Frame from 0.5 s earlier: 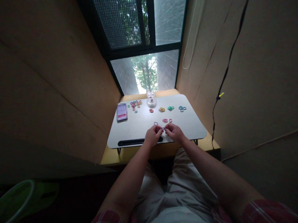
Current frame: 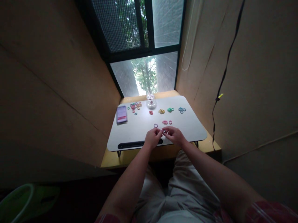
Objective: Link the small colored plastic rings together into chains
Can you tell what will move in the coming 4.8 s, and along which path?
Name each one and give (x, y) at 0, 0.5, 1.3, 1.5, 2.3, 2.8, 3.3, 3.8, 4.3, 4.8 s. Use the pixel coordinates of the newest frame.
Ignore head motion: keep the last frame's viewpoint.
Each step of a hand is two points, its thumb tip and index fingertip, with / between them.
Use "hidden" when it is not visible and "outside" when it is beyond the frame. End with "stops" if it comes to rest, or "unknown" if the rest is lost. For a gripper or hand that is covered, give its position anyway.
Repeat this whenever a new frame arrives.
right hand: (164, 133)/(162, 129) (164, 132)/(163, 135) (164, 133)/(163, 135) (164, 134)/(164, 136) (165, 133)/(163, 135) (164, 133)/(164, 135) stops

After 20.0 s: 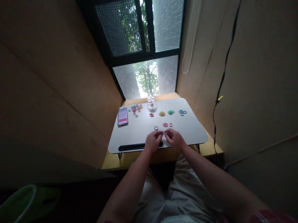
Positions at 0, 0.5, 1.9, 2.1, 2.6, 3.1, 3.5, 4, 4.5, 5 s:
dark purple ring: (164, 133) (164, 133) (165, 135) (165, 135) (164, 135) (164, 136) (164, 135) (177, 124) stops
right hand: (166, 136)/(164, 135) (166, 136)/(165, 136) (166, 136)/(166, 136) (166, 136)/(166, 136) (166, 136)/(165, 136) (166, 136)/(167, 137) (166, 136)/(168, 137) (178, 124)/(179, 126) (179, 121)/(181, 123) (180, 122)/(181, 121)

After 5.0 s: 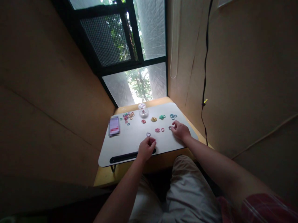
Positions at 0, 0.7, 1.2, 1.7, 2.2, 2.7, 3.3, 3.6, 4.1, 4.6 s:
small blue ring: (129, 124) (129, 124) (129, 124) (129, 124) (129, 124) (129, 125) (132, 130) (141, 134) stops
left hand: (155, 142)/(155, 142) (163, 130)/(162, 130) (155, 125)/(156, 126) (154, 127)/(154, 126) (134, 137)/(134, 135) (136, 132)/(133, 126) (133, 131)/(133, 129) (133, 135)/(134, 131) (140, 135)/(140, 133) (139, 136)/(140, 136)

